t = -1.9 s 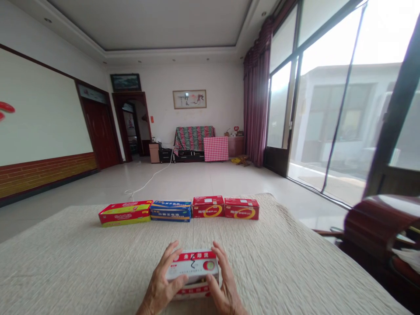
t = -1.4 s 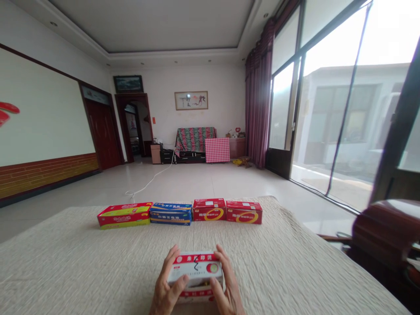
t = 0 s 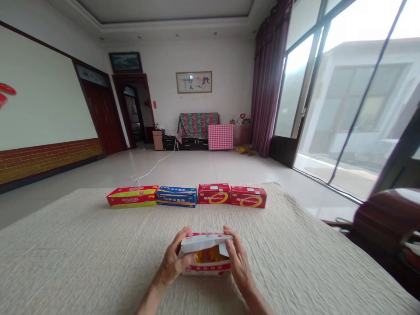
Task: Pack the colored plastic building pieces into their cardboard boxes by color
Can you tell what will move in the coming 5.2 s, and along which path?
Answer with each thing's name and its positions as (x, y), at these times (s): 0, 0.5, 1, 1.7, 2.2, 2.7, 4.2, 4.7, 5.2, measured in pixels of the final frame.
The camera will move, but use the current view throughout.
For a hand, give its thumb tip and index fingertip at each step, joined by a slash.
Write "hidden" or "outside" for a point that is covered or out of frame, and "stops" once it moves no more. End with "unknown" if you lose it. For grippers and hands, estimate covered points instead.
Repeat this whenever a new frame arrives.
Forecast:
white and red cardboard box: (205, 254) (204, 255) (202, 255) (205, 255) (205, 252) (205, 251) (207, 247) (207, 248) (177, 231)
yellow plastic building pieces: (207, 255) (207, 255) (207, 255) (207, 255) (207, 255) (203, 251) (199, 255) (201, 255) (166, 246)
left hand: (193, 252)/(191, 231) (185, 240)/(179, 221) (178, 237)/(179, 224) (173, 240)/(177, 236) (175, 244)/(181, 242) (182, 242)/(185, 231) (185, 241)/(189, 222) (185, 247)/(188, 227) (152, 244)/(157, 220)
right hand: (229, 240)/(224, 232) (227, 240)/(224, 234) (217, 247)/(218, 230) (238, 238)/(231, 232) (235, 240)/(230, 242) (228, 241)/(222, 230) (232, 241)/(226, 230) (227, 242)/(225, 228) (200, 240)/(197, 219)

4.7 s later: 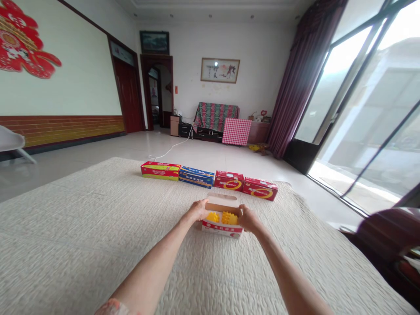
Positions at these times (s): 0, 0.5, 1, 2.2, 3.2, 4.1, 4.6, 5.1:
white and red cardboard box: (222, 219) (200, 201) (188, 199) (188, 198) (193, 192) (234, 230) (236, 239) (236, 240)
yellow plastic building pieces: (222, 218) (198, 206) (185, 205) (182, 214) (181, 224) stops
left hand: (205, 214)/(207, 201) (181, 206)/(185, 190) (168, 209)/(172, 191) (163, 211)/(169, 197) (167, 205)/(174, 189) (212, 233)/(214, 210) (207, 221)/(203, 211) (214, 224)/(213, 214)
right hand: (240, 218)/(238, 208) (218, 211)/(217, 196) (203, 213)/(205, 197) (203, 204)/(207, 198) (209, 196)/(211, 190) (250, 229)/(249, 231) (269, 230)/(269, 227) (259, 235)/(260, 227)

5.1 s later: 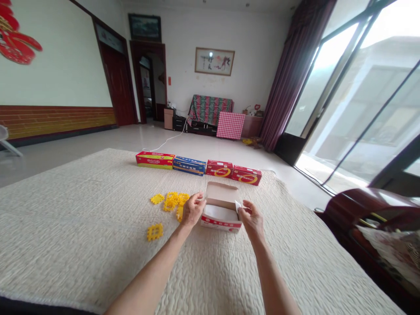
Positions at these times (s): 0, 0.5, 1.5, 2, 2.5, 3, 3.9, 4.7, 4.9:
white and red cardboard box: (221, 213) (221, 212) (219, 214) (219, 214) (220, 214) (218, 213) (218, 213) (277, 206) (277, 205)
left hand: (203, 201)/(202, 194) (205, 207)/(202, 196) (204, 202)/(205, 198) (205, 205)/(205, 198) (205, 207)/(207, 202) (204, 206)/(205, 203) (203, 206)/(203, 201) (205, 209)/(206, 205) (207, 211)/(209, 208)
right hand: (240, 208)/(242, 202) (238, 210)/(243, 198) (233, 213)/(232, 208) (234, 214)/(233, 209) (237, 214)/(235, 209) (239, 213)/(233, 207) (235, 226)/(231, 210) (282, 211)/(291, 208) (282, 212)/(291, 207)

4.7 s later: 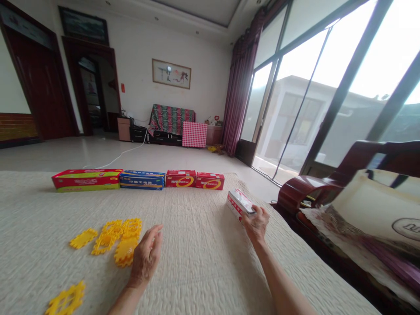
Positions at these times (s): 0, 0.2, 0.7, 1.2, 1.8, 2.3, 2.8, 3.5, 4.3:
red cardboard box with yellow swirl: (209, 181) (209, 181) (209, 181) (209, 181) (211, 180) (206, 175) (179, 214) (178, 229) (180, 226)
left hand: (159, 234)/(162, 228) (162, 236)/(166, 231) (177, 231)/(183, 232) (177, 228)/(182, 229) (177, 231)/(183, 230) (176, 227)/(182, 230) (159, 221)/(153, 209) (157, 225)/(154, 214) (157, 227)/(156, 213)
right hand: (245, 212)/(252, 206) (244, 213)/(252, 206) (237, 205)/(245, 197) (209, 185)/(207, 173) (209, 182)/(210, 174) (208, 177)/(205, 169) (188, 218)/(182, 202) (194, 228)/(185, 219) (203, 205)/(205, 206)

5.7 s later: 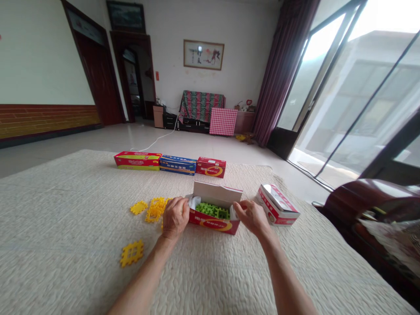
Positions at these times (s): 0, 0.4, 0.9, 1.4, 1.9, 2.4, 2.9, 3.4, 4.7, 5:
red cardboard box with yellow swirl: (214, 213) (214, 211) (213, 208) (208, 203) (174, 189) (166, 185) (169, 181) (169, 182) (219, 212) (220, 213)
green plastic building pieces: (213, 211) (213, 211) (214, 207) (208, 208) (173, 196) (164, 193) (160, 208) (156, 214) stops
left hand: (185, 202)/(188, 201) (198, 199)/(194, 199) (195, 195)/(191, 192) (185, 197)/(187, 185) (150, 191)/(147, 178) (143, 190)/(141, 184) (144, 188)/(143, 186) (144, 184)/(143, 181) (196, 203)/(197, 199) (189, 197)/(189, 194)
right hand: (238, 203)/(238, 209) (237, 209)/(236, 210) (238, 208)/(233, 203) (233, 210)/(228, 195) (198, 200)/(194, 186) (188, 196)/(185, 186) (191, 194)/(188, 185) (192, 192)/(189, 182) (246, 210)/(247, 201) (257, 208)/(255, 204)

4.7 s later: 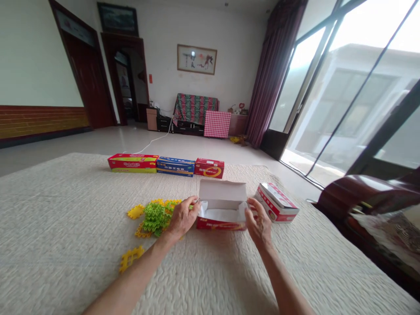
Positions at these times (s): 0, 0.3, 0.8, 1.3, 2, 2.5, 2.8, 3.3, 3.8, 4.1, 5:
red cardboard box with yellow swirl: (222, 212) (222, 213) (222, 213) (221, 215) (221, 214) (220, 213) (220, 214) (220, 214) (219, 214) (220, 215) (243, 163)
left hand: (198, 203)/(199, 199) (190, 198)/(191, 195) (198, 205)/(200, 201) (197, 207)/(196, 195) (194, 203)/(199, 200) (198, 205)/(200, 199) (198, 203)/(200, 198) (198, 206)/(201, 201) (199, 207)/(201, 206) (197, 207)/(199, 206) (212, 191)/(212, 187)
right hand: (248, 209)/(249, 200) (259, 206)/(256, 202) (248, 210)/(248, 201) (247, 215)/(248, 197) (242, 212)/(241, 206) (241, 212)/(240, 208) (241, 212)/(240, 208) (242, 211)/(241, 209) (241, 213)/(240, 211) (238, 219)/(240, 211) (252, 168)/(248, 155)

